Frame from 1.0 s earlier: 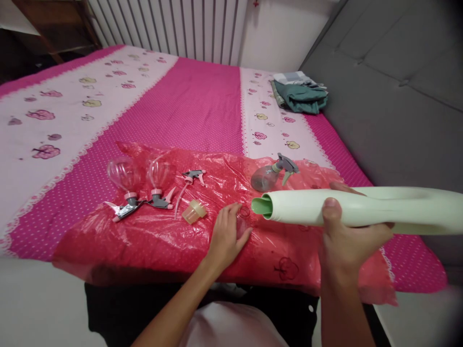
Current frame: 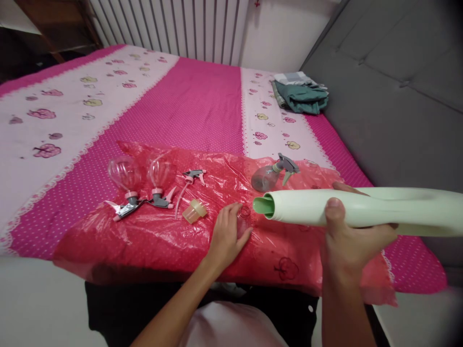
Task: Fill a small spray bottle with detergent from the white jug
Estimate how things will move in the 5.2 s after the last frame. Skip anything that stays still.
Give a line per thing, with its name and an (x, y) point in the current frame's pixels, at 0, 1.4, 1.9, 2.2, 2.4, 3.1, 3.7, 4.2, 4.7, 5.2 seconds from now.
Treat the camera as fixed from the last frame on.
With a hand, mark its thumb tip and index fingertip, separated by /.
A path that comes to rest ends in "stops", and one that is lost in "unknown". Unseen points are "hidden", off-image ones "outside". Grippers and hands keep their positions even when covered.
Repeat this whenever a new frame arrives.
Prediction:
white detergent jug with green spout: (370, 209) (372, 209) (374, 208) (375, 208) (375, 208) (378, 210) (380, 209) (381, 209) stops

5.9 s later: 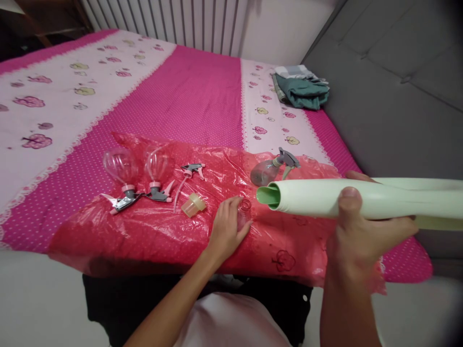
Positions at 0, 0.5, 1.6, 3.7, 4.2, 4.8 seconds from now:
white detergent jug with green spout: (383, 200) (383, 198) (383, 199) (376, 200) (368, 201) (360, 202)

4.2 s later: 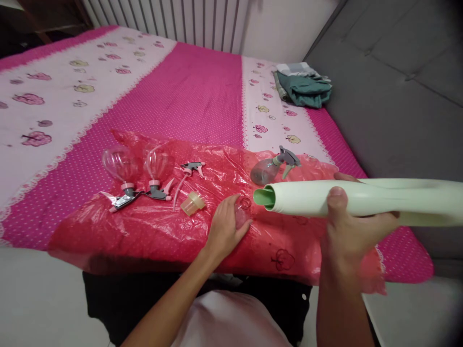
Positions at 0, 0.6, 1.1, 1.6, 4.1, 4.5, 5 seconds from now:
white detergent jug with green spout: (365, 200) (358, 201) (341, 205) (347, 215) hidden hidden hidden
left hand: (249, 218)/(242, 196) (243, 223)/(238, 197) (241, 225)/(240, 197) (236, 225)/(239, 198) (244, 229)/(246, 200) stops

